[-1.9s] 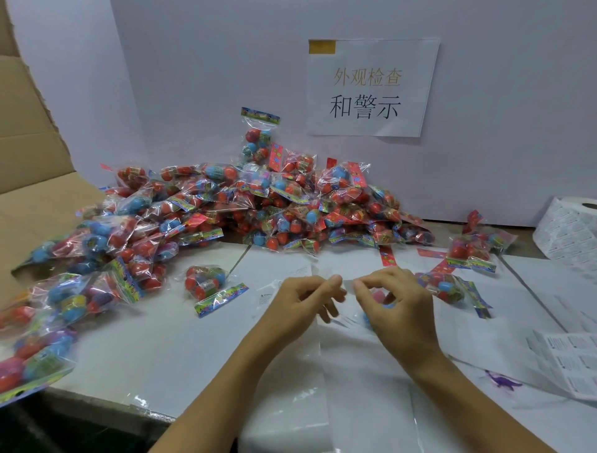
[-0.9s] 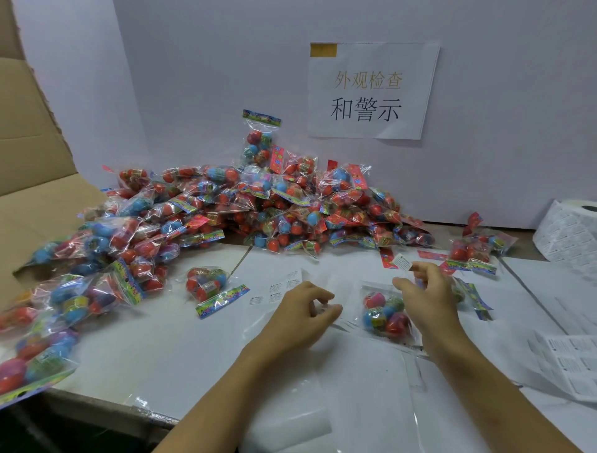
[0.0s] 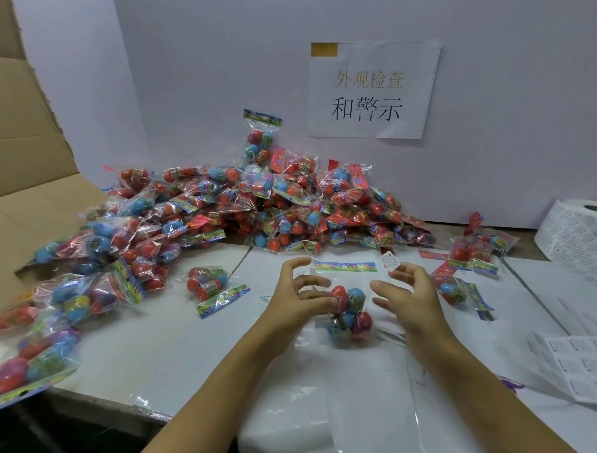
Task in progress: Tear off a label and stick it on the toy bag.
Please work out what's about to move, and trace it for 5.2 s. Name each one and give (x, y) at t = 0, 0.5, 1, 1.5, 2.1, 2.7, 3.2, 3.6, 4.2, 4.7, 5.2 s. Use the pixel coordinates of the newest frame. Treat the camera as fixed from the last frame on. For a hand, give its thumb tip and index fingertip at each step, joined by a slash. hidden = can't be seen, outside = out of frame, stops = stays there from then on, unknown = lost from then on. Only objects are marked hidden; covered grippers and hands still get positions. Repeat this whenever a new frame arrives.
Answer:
clear bag of colorful toy eggs: (346, 306) (348, 315) (353, 300) (338, 279) (328, 272) (324, 274) (321, 270) (323, 273) (319, 271) (325, 274) (336, 285)
small white label sticker: (390, 261) (388, 254) (412, 249) (389, 253) (346, 292) (343, 294) (344, 290) (343, 295) (339, 289) (340, 293) (349, 312)
left hand: (338, 305)/(316, 265) (338, 298)/(337, 291) (356, 304)/(346, 281) (346, 303)/(339, 273) (335, 290)/(331, 267) (344, 299)/(329, 269) (340, 296)/(327, 266) (341, 286)/(332, 268) (334, 279)/(327, 262) (347, 293)/(333, 267) (327, 264)/(336, 278)
right hand: (371, 280)/(390, 263) (356, 286)/(387, 256) (370, 273)/(410, 250) (391, 257)/(392, 253) (351, 288)/(351, 293) (348, 292)/(352, 294) (357, 280)/(370, 287) (349, 285)/(353, 298) (346, 290)/(347, 292) (350, 284)/(352, 295) (365, 268)/(359, 294)

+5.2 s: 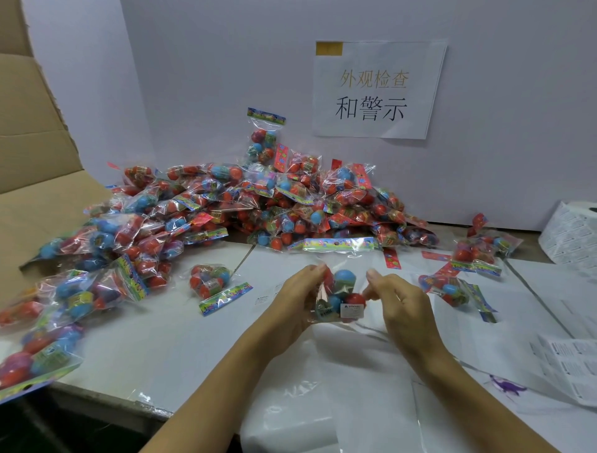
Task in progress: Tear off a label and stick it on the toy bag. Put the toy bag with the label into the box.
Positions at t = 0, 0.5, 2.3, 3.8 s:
clear bag of colorful toy eggs: (340, 284) (350, 299) hidden hidden
small white label sticker: (352, 311) (360, 329) hidden hidden
clear bag of colorful toy eggs: (214, 284) (214, 284) (214, 284) (249, 275)
long white strip of label backing paper: (268, 297) (268, 297) (417, 350) (338, 310)
left hand: (330, 263)/(339, 277) (344, 277)/(354, 286) (324, 257)/(320, 263) (253, 285)/(254, 270)
right hand: (367, 267)/(361, 294) (357, 279)/(353, 291) (436, 323)/(437, 323) (346, 318)/(348, 296)

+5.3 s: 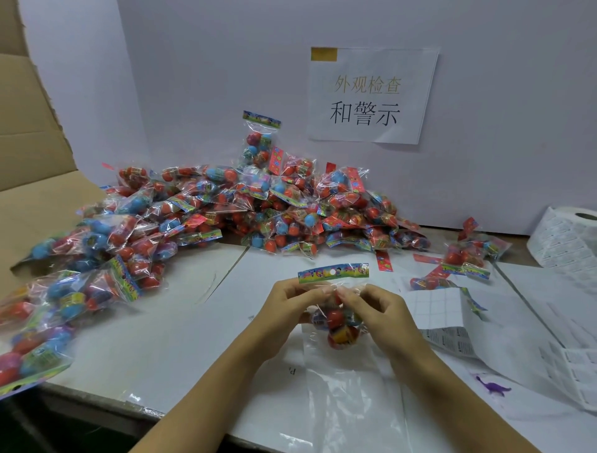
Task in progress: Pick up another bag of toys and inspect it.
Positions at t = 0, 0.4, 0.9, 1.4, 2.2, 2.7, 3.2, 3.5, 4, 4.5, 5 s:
clear bag of colorful toy eggs: (337, 313) (337, 301) (335, 294) (330, 280) (336, 297) (337, 297) (338, 295) (336, 296) (336, 301) (346, 299) (346, 299)
left hand: (331, 286)/(341, 282) (342, 302)/(345, 286) (330, 295)/(341, 280) (330, 307)/(334, 265) (328, 299)/(334, 279) (333, 326)/(335, 279) (329, 324)/(334, 279) (330, 323)/(333, 281) (333, 302)/(322, 276) (329, 299)/(324, 277) (341, 317)/(333, 281)
right hand: (340, 288)/(343, 306) (346, 286)/(341, 294) (343, 284)/(339, 295) (331, 291)/(331, 305) (347, 280)/(338, 298) (348, 280)/(339, 293) (344, 284)/(338, 296) (342, 287)/(335, 300) (339, 286)/(336, 304) (353, 276)/(342, 289) (355, 275)/(344, 289)

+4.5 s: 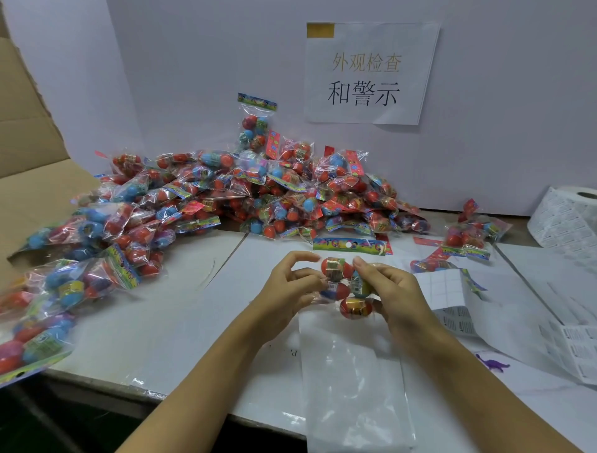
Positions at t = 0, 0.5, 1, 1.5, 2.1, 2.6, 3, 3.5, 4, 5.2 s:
clear bag of colorful toy eggs: (346, 280) (347, 280) (346, 281) (340, 285) (332, 298) (335, 295) (338, 292) (339, 290) (346, 289) (342, 257)
left hand: (329, 282)/(324, 260) (341, 300)/(333, 264) (345, 314)/(340, 270) (335, 290)/(331, 264) (323, 278)/(331, 276) (327, 275)/(330, 281) (333, 269)/(336, 281) (332, 266)/(335, 281) (336, 272)/(341, 280) (337, 273)/(337, 256)
right hand: (353, 258)/(342, 271) (355, 257)/(344, 271) (352, 259)/(344, 271) (345, 266)/(337, 281) (337, 274)/(333, 290) (339, 271)/(336, 287) (347, 267)/(340, 280) (345, 266)/(338, 279) (354, 268)/(347, 276) (349, 267)/(343, 262)

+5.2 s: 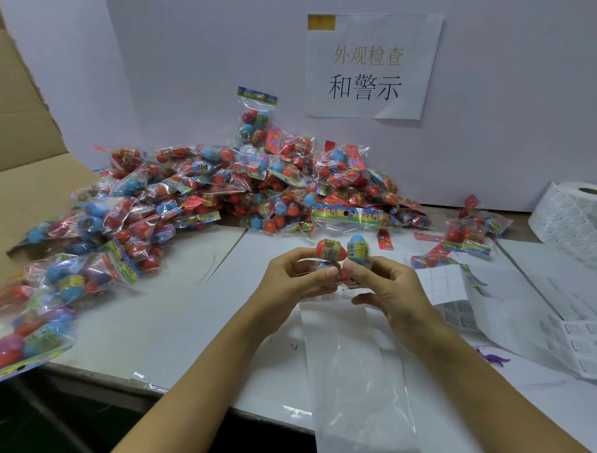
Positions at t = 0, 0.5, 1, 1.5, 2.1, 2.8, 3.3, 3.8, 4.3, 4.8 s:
clear bag of colorful toy eggs: (343, 252) (351, 248) (339, 244) (338, 244) (315, 246) (325, 250) (328, 250) (330, 248) (323, 255) (336, 271)
left hand: (338, 268)/(338, 251) (331, 267)/(341, 256) (327, 263)/(322, 251) (327, 264)/(320, 252) (323, 255)/(321, 243) (341, 279)/(337, 250) (326, 281)/(331, 260) (322, 276)/(315, 262) (329, 265)/(312, 259) (332, 294)/(322, 257)
right hand: (350, 261)/(344, 257) (341, 267)/(351, 257) (363, 261)/(355, 253) (362, 258)/(356, 252) (348, 264)/(355, 249) (341, 275)/(340, 285) (353, 275)/(336, 283) (349, 266)/(374, 280) (353, 270)/(350, 256) (364, 280)/(364, 265)

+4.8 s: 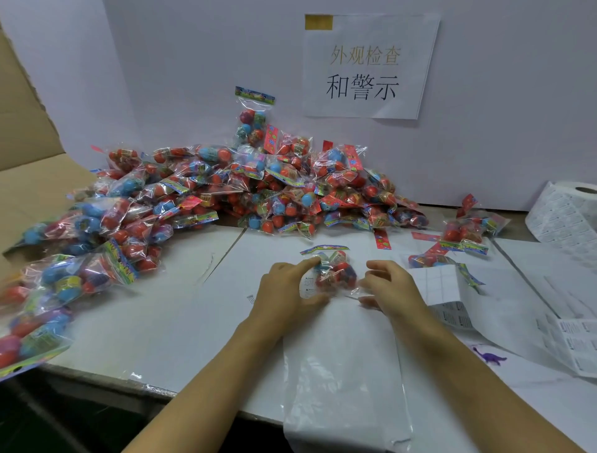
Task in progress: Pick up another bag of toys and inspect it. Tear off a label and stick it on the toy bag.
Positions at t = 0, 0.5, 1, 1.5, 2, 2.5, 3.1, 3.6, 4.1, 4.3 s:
clear bag of colorful toy eggs: (334, 271) (338, 244) (333, 249) (333, 248) (336, 280) (335, 287) (258, 258) (249, 262) stops
long white strip of label backing paper: (336, 313) (336, 313) (336, 313) (336, 313) (336, 313) (336, 313) (321, 296) (341, 287) (326, 299) (322, 301)
left hand: (330, 294)/(320, 257) (336, 273)/(315, 228) (335, 272)/(338, 262) (323, 281)/(333, 259) (333, 267)/(337, 268) (334, 268)/(325, 244) (277, 261)/(254, 240) (314, 240)/(311, 286) (330, 283)/(328, 259) (327, 266)/(315, 237)
right hand: (362, 279)/(362, 265) (347, 273)/(353, 250) (340, 271)/(339, 286) (359, 278)/(340, 283) (349, 263)/(337, 268) (341, 267)/(337, 270) (348, 272)/(352, 271) (344, 287)/(336, 264) (327, 304)/(314, 295) (340, 269)/(324, 270)

